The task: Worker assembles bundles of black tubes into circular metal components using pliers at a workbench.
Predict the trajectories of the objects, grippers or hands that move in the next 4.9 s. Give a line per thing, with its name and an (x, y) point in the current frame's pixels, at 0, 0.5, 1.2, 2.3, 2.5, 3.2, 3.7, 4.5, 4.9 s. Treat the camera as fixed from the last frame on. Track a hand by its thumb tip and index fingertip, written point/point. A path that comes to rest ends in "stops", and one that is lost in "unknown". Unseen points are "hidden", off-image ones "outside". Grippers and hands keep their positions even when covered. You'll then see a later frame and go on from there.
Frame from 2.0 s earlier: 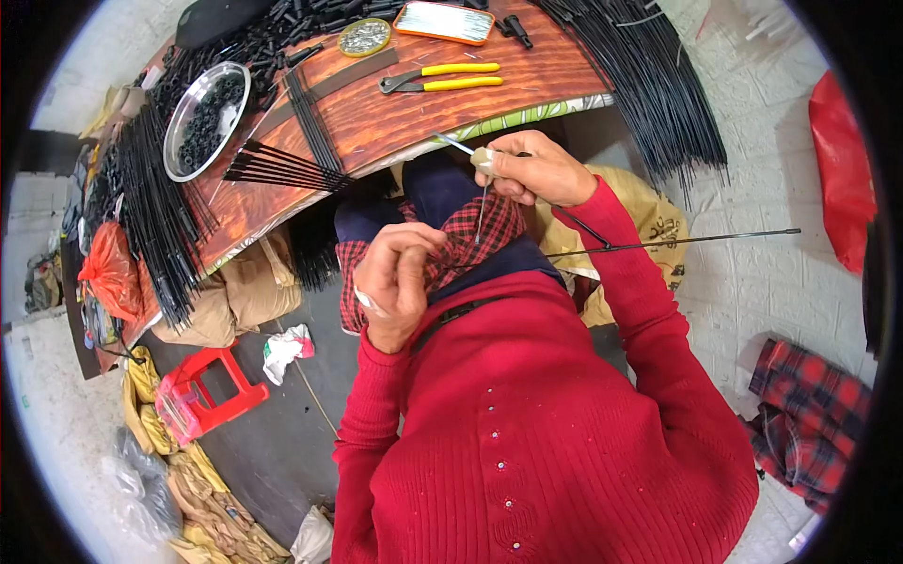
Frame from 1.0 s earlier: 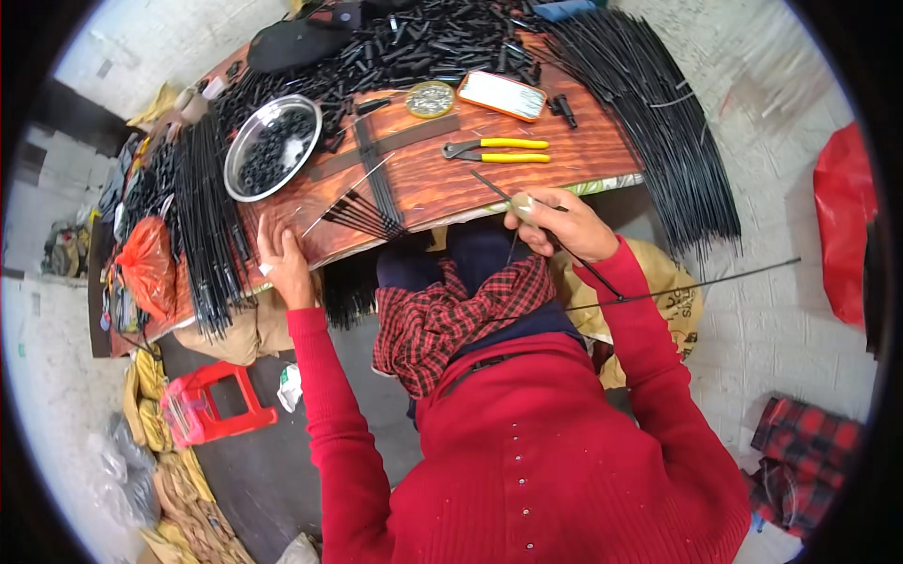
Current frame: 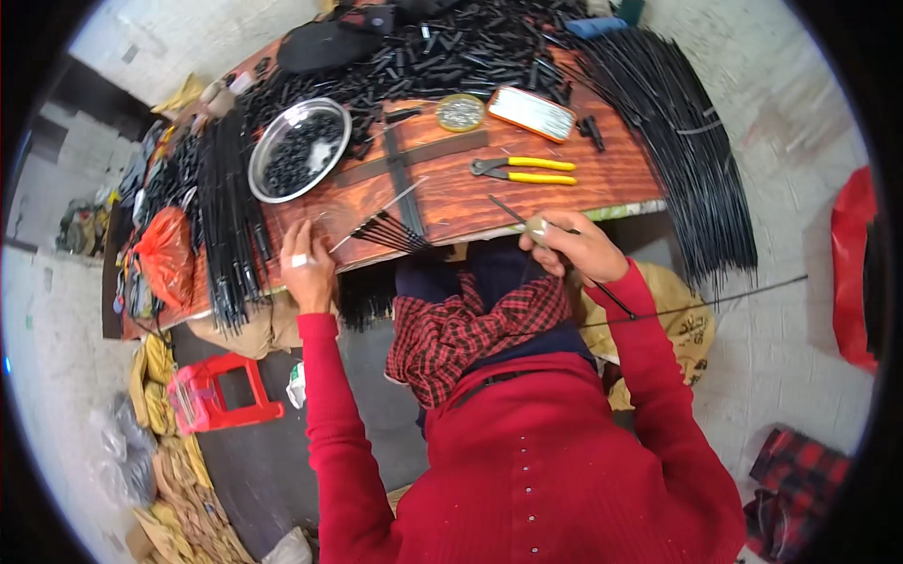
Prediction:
single black hinged umbrella rib: (634, 317) (620, 300) (591, 256) (495, 240) (482, 236) stops
left hand: (315, 237)/(311, 222) (435, 316)/(443, 309) (532, 331)/(541, 298) (483, 263)/(481, 245) (478, 281)/(470, 259) (425, 244)/(358, 190) (411, 242)/(369, 198) (400, 232)/(367, 195) (401, 233)/(365, 194)
right hand: (535, 225)/(529, 247) (539, 176)/(520, 196) (529, 106)/(503, 116) (479, 118)/(462, 123) (476, 116)/(462, 120) (453, 124)/(447, 132) (436, 128)/(437, 129) (447, 142)/(449, 138) (541, 187)/(527, 158)

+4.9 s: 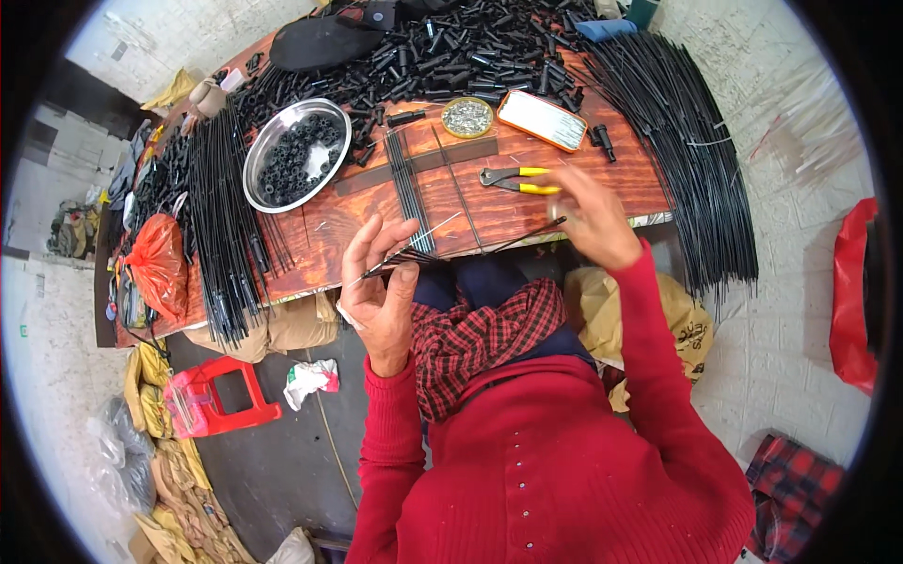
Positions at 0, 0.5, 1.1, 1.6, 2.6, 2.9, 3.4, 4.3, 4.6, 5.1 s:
single black hinged umbrella rib: (485, 254) (474, 252) (460, 245) (460, 245) hidden hidden hidden hidden hidden hidden
set of black umbrella ribs strung on wire: (420, 257) (420, 255) (423, 248) (421, 248) (417, 233) (423, 234) (427, 245) (424, 256) (417, 255) (420, 247)
left hand: (410, 261)/(369, 218) (400, 256)/(377, 214) (401, 240)/(398, 214) (403, 239)/(402, 213) (416, 231)/(433, 197) (463, 261)/(420, 180) (462, 254)/(454, 219) (441, 251)/(444, 220) (430, 250)/(435, 212) (429, 246)/(431, 199)
right hand: (550, 204)/(536, 174) (478, 232)/(465, 217) (451, 226)/(447, 216) (453, 223)/(434, 216) (428, 247)/(419, 221) (432, 248)/(428, 232) (440, 252)/(432, 235) (419, 282)/(396, 256) (405, 288)/(387, 266) (419, 287)/(395, 264)

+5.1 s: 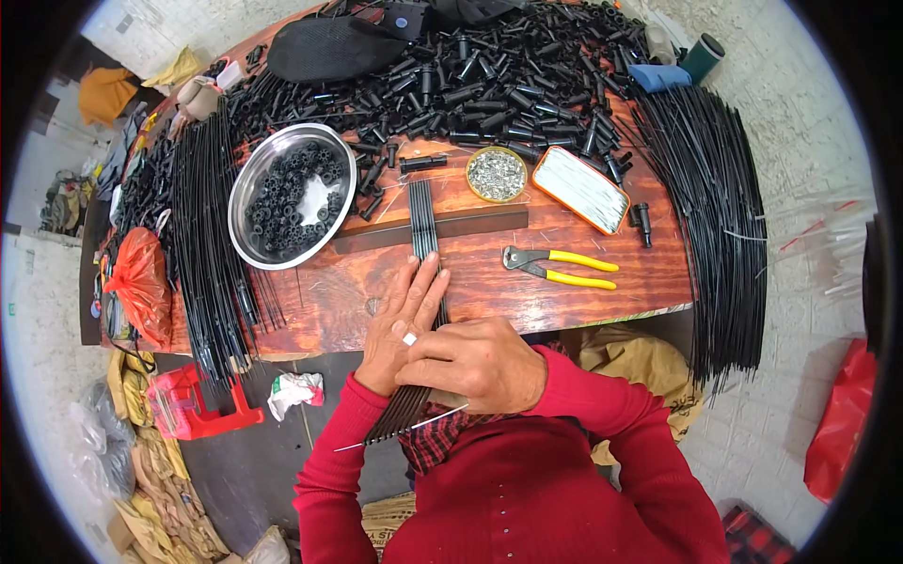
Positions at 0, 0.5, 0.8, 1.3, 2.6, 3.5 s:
left hand: (438, 321)/(446, 272) (465, 344)/(446, 270) unknown
right hand: (429, 395)/(406, 377) (454, 210)/(446, 197) (445, 179)/(440, 172) (515, 165)/(500, 158) (496, 177)/(481, 169) (491, 177)/(478, 173)

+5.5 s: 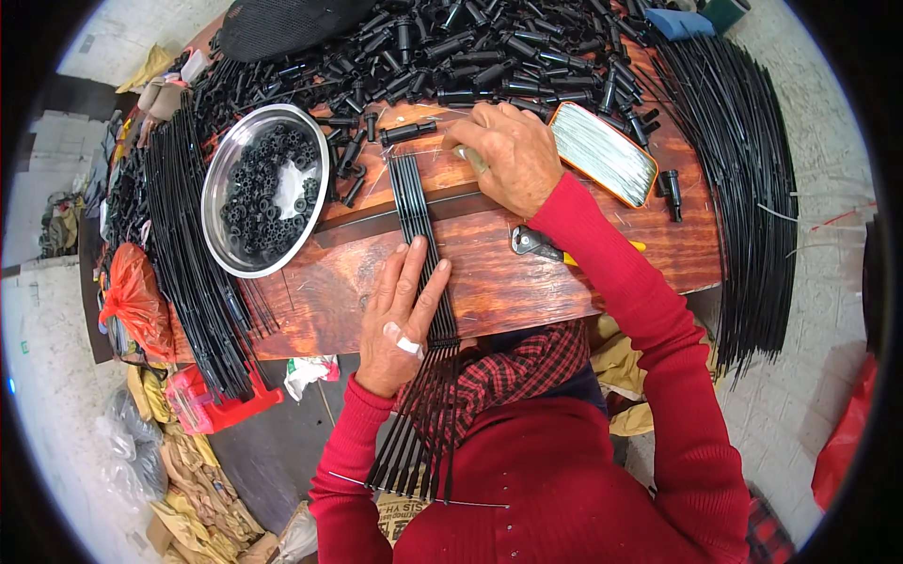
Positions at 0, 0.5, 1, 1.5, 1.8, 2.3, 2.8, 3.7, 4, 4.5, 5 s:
set of black umbrella ribs strung on wire: (442, 338) (441, 336) (441, 337) (435, 365) (444, 382) (450, 366) (450, 372) (449, 375) (453, 378) (460, 364) (459, 365)
left hand: (444, 314)/(446, 261) (449, 316)/(450, 262) (461, 321)/(448, 259) (445, 302)/(455, 260) (460, 339)/(464, 292) (469, 344)/(470, 298) (470, 357)/(464, 289) (458, 341)/(464, 298) (455, 343)/(464, 300) (485, 364)/(466, 304) (483, 367)/(466, 307)
right hand: (474, 146)/(455, 142) (468, 148)/(451, 141) (457, 158)/(435, 146) (441, 398)/(409, 383) (451, 424)/(435, 418) (458, 402)/(440, 383) (457, 409)/(437, 392) (466, 404)/(433, 398) (476, 411)/(448, 402) (581, 135)/(580, 127) (590, 126)/(592, 121)

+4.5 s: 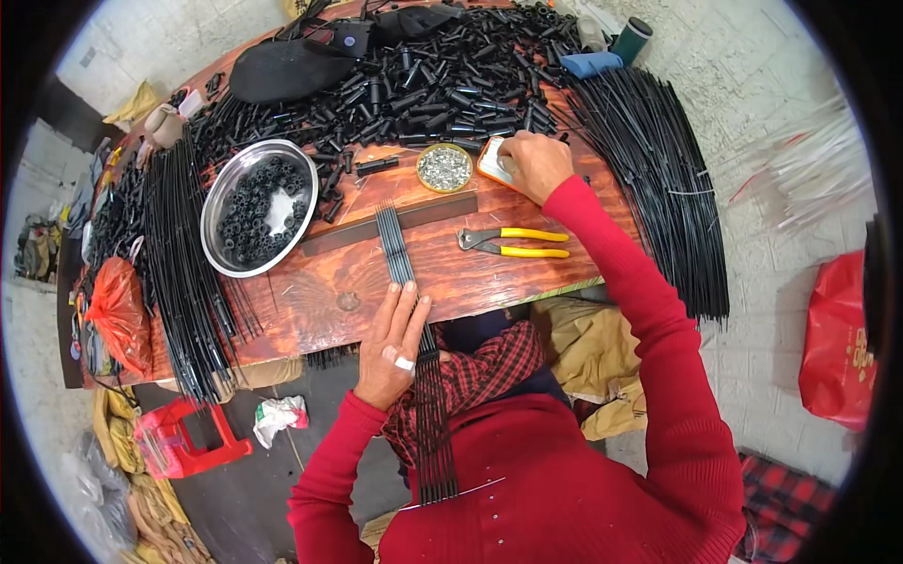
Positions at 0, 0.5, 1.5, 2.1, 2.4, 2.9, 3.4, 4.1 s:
right hand: (507, 160)/(507, 155) (515, 155)/(518, 152) (418, 195)/(407, 193) (413, 195)/(404, 194) (415, 195)/(404, 195) (409, 197)/(401, 196) (405, 197)/(397, 196) (401, 198)/(394, 197)

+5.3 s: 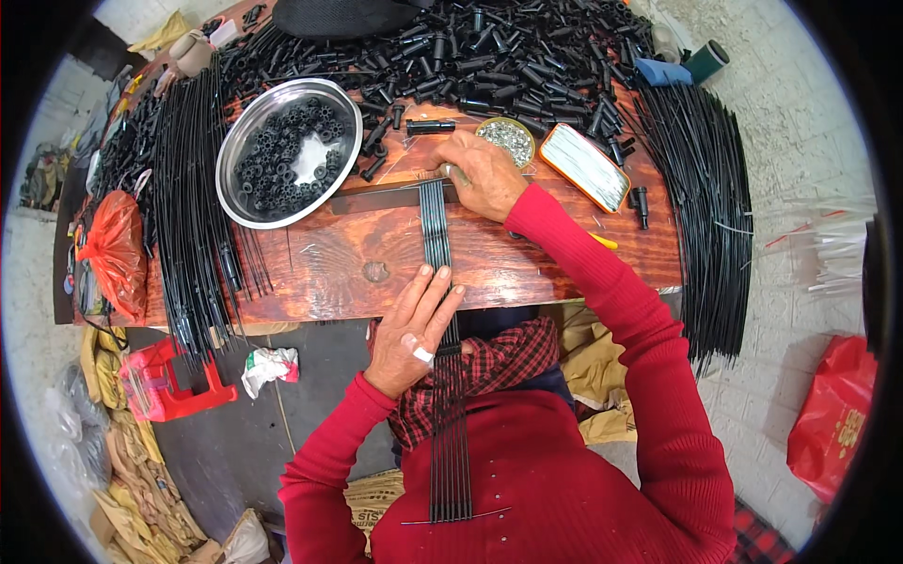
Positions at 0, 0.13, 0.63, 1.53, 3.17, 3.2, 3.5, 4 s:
set of black umbrella ribs strung on wire: (447, 347) (447, 346) (447, 348) (447, 348) (455, 319) (456, 318) (522, 286) (537, 289)
left hand: (470, 345)/(460, 287) (470, 345)/(460, 287) (469, 346)/(461, 288) (470, 342)/(459, 286) (399, 220)/(438, 182) (398, 213)/(435, 175) (407, 195)/(413, 178) (495, 431)/(526, 424)
right hand: (453, 168)/(439, 163) (453, 169)/(439, 164) (433, 167)/(416, 158) (463, 174)/(460, 162) (452, 370)/(450, 348) (453, 369)/(451, 347) (516, 369)/(516, 332) (578, 339)/(547, 300)

